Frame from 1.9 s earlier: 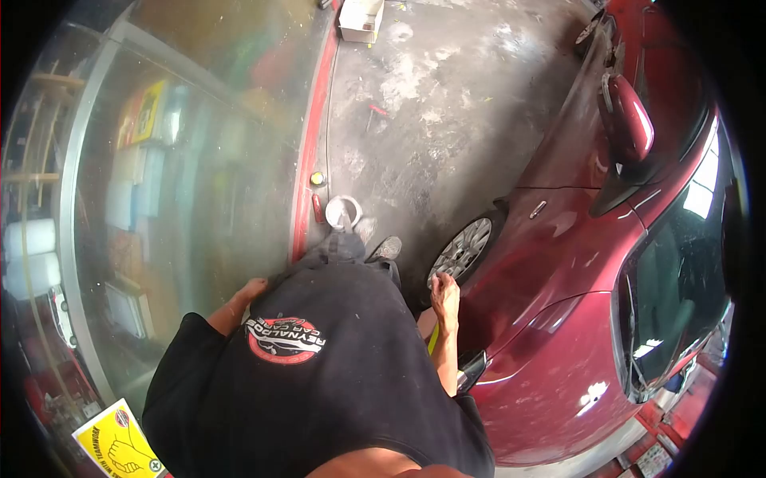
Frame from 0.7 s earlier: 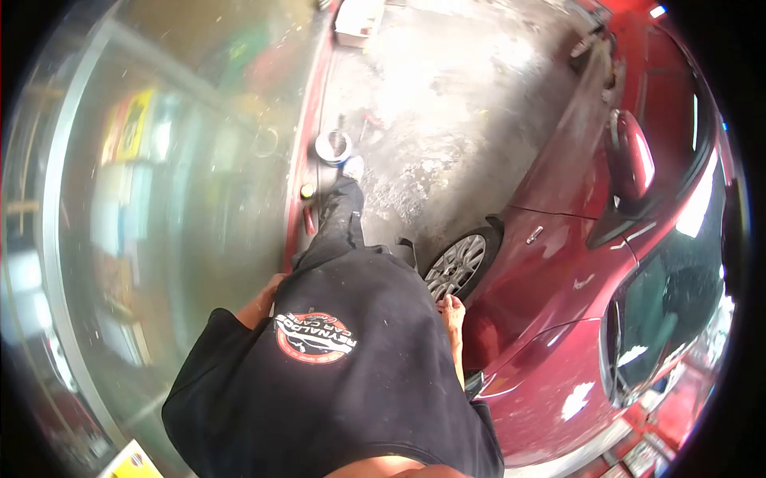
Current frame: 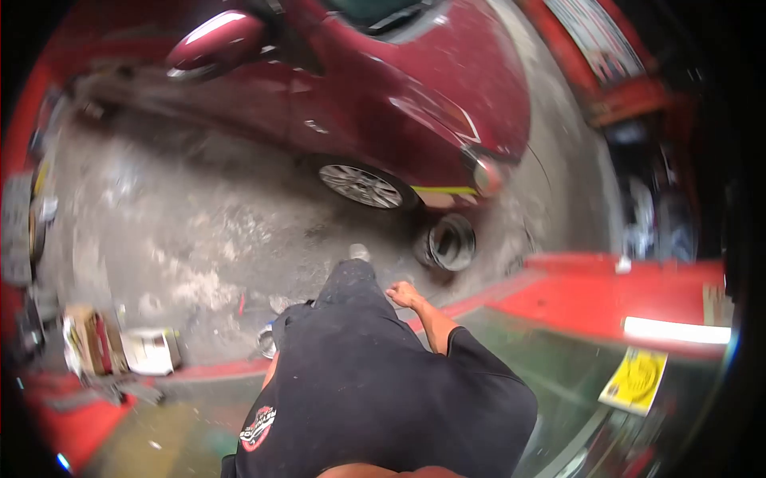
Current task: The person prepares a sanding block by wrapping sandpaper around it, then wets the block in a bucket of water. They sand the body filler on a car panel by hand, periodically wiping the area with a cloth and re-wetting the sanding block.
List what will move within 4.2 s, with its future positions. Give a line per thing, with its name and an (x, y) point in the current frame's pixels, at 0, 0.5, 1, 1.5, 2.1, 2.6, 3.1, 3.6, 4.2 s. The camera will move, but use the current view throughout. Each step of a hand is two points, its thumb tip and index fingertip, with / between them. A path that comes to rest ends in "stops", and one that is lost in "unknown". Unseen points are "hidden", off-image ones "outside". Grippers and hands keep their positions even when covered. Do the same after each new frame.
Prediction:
grey bucket: (448, 243) (448, 243) (448, 243) (448, 243) (448, 243) (450, 243) (444, 244) (445, 242) (431, 249)
left hand: (270, 335)/(271, 343) (248, 278)/(242, 289) (301, 239)/(292, 241) (293, 235)/(285, 232) (294, 243)/(297, 204) (375, 196)/(384, 192) (391, 186)/(396, 175) stops
right hand: (387, 290)/(390, 290) (394, 325)/(396, 326) (343, 344)/(336, 349) (350, 325)/(344, 329) (428, 245)/(437, 244) (430, 243)/(432, 248) (420, 246)/(422, 253) (429, 248)/(430, 256) (408, 258)/(410, 266)

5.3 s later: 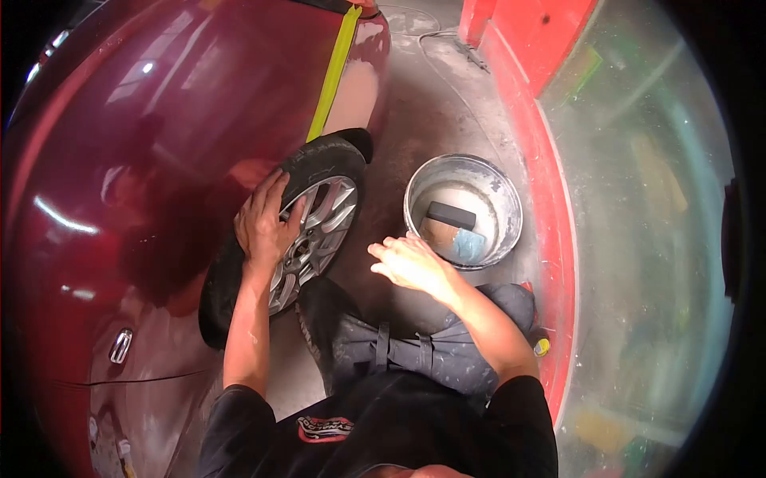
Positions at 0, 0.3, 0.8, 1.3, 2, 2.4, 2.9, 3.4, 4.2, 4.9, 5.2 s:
left hand: (299, 201)/(287, 176) (312, 192)/(309, 188) (331, 142)/(321, 129) (347, 142)/(330, 127) (347, 146)/(354, 87) (368, 147)/(385, 105) (336, 157)/(351, 102) (359, 129)/(367, 76) (332, 346)/(293, 340) (321, 350)/(288, 342) (322, 352)/(289, 343)
right hand: (377, 269)/(380, 254) (384, 281)/(383, 266) (404, 269)/(395, 263) (403, 264)/(399, 248) (407, 273)/(394, 256) (407, 256)/(404, 245) (406, 261)/(408, 243) (418, 246)/(409, 229) (419, 226)/(414, 222) (434, 231)/(437, 231) (435, 234)/(437, 234)

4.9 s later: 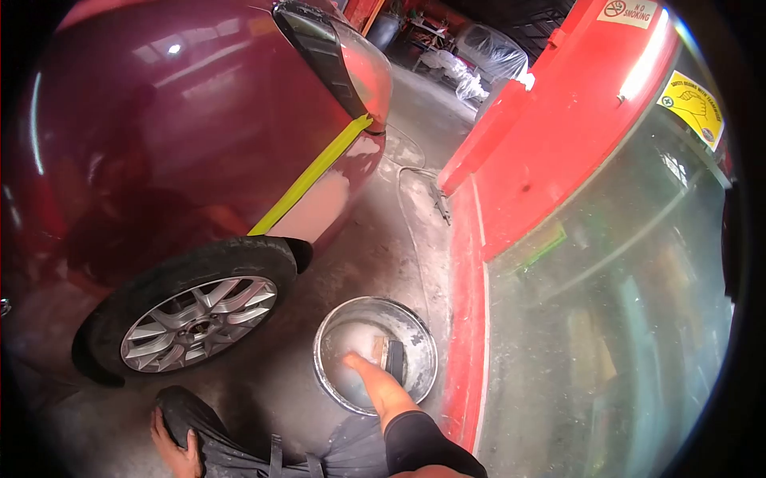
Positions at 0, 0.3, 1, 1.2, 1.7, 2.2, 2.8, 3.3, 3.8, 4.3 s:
yellow-backed sandpaper sheet: hidden hidden (355, 358) (360, 360) (380, 346) (356, 341) (362, 355) (350, 348) (358, 345) (363, 356)
small dark sandpaper piece: hidden hidden hidden hidden hidden (387, 356) (368, 343) (412, 326) hidden hidden
left hand: (187, 435)/(157, 410) (188, 437)/(157, 412) (198, 418)/(166, 396) (218, 404)/(191, 377) (364, 367)/(365, 361) (346, 333)/(356, 326) (367, 355)/(366, 343) (346, 343)/(355, 339) (348, 342)/(358, 333) (343, 339)/(360, 341)
right hand: (339, 360)/(341, 361) (339, 363)/(340, 363) (349, 366)/(352, 363) (362, 360)/(366, 360) (392, 335)/(389, 328) (389, 335)/(377, 339) (374, 335)/(379, 320) (414, 325)/(418, 325) (363, 349)/(371, 324) (379, 351)/(385, 347)

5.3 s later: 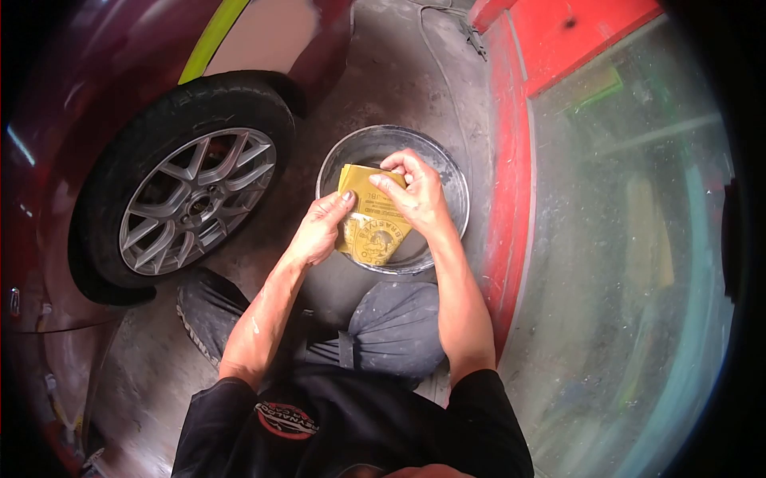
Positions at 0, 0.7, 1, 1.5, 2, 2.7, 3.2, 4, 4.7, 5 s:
wooden sanding block: (392, 202) (392, 202) (392, 187) (393, 182) (384, 179) (366, 196) (365, 194) (373, 190) (357, 195) (362, 178)
yellow-backed sandpaper sheet: (372, 214) (336, 188) (302, 188) (297, 183) (348, 160) (346, 168) (369, 154) (357, 162) (350, 156) (351, 152)
left hand: (349, 195)/(367, 197) (311, 174)/(328, 173) (277, 182)/(289, 173) (272, 175)/(288, 168) (341, 146)/(353, 150) (335, 154)/(353, 151) (354, 189)/(370, 157) (362, 192)/(367, 174) (342, 168)/(347, 159) (346, 175)/(342, 126)
right hand: (374, 176)/(380, 170) (383, 147)/(385, 151) (378, 194)/(406, 179) (383, 178)/(400, 166) (369, 138)/(409, 123) (362, 143)/(383, 127) (360, 138)/(384, 132) (379, 133)/(388, 131) (357, 150)/(374, 129) (351, 159)/(375, 122)

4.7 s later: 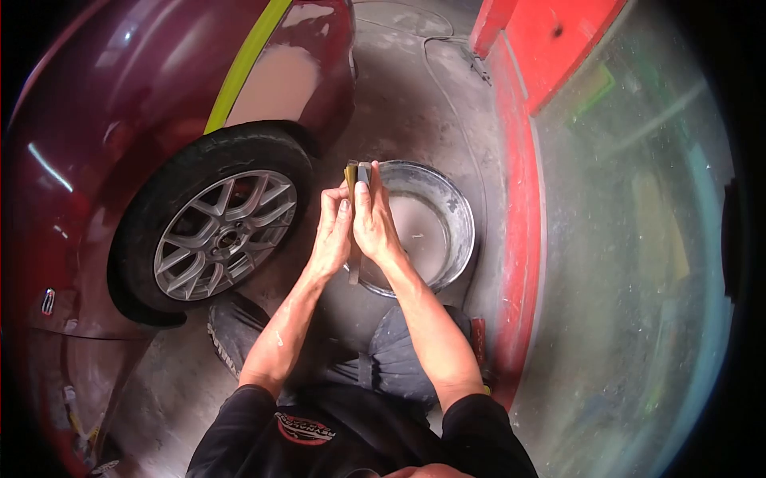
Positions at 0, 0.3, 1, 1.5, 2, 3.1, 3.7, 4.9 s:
wooden sanding block: (359, 223) (358, 208) (361, 211) (365, 206) (377, 186) (357, 205) (378, 195) (302, 198)
yellow-backed sandpaper sheet: (356, 191) (353, 187) (357, 192) (360, 184) (373, 177) (343, 172) (377, 170) (292, 194)
left hand: (347, 201)/(353, 194) (348, 207)/(345, 165) (364, 210)/(349, 162) (366, 199)/(358, 163) (374, 198)/(375, 168) (347, 171)/(354, 161) (351, 182)/(326, 142) (236, 186)/(301, 146)
right hand: (360, 185)/(377, 165) (353, 193)/(374, 159) (385, 203)/(372, 153) (389, 207)/(378, 150) (392, 207)/(392, 156) (340, 203)/(358, 161) (394, 176)/(367, 162) (326, 253)/(317, 181)

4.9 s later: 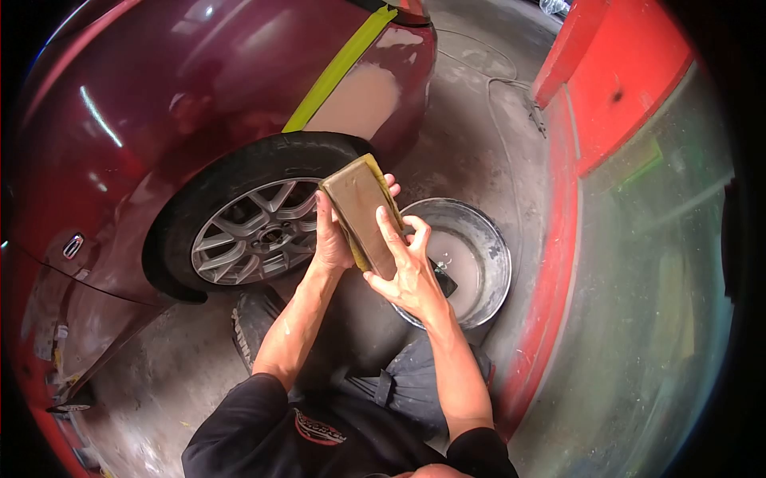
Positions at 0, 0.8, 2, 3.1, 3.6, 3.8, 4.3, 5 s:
wooden sanding block: (366, 219) (405, 203) (371, 228) (455, 258) (450, 250) (449, 248) (446, 243) (355, 123)
yellow-backed sandpaper sheet: (358, 213) (352, 212) (345, 219) (454, 238) (452, 233) (452, 231) (451, 227) (358, 107)
left hand: (308, 192)/(373, 168) (305, 188)/(352, 176) (307, 185)/(376, 162) (286, 261)/(280, 241) (286, 401)/(271, 397) (281, 389)/(264, 385) (123, 298)/(113, 227) unknown
right hand: (374, 274)/(386, 206) (424, 236)/(424, 213) (402, 247)/(408, 223) (469, 218)/(440, 229) (420, 263)/(424, 260) (423, 281)/(429, 280) (461, 208)/(457, 217) (340, 116)/(378, 111)

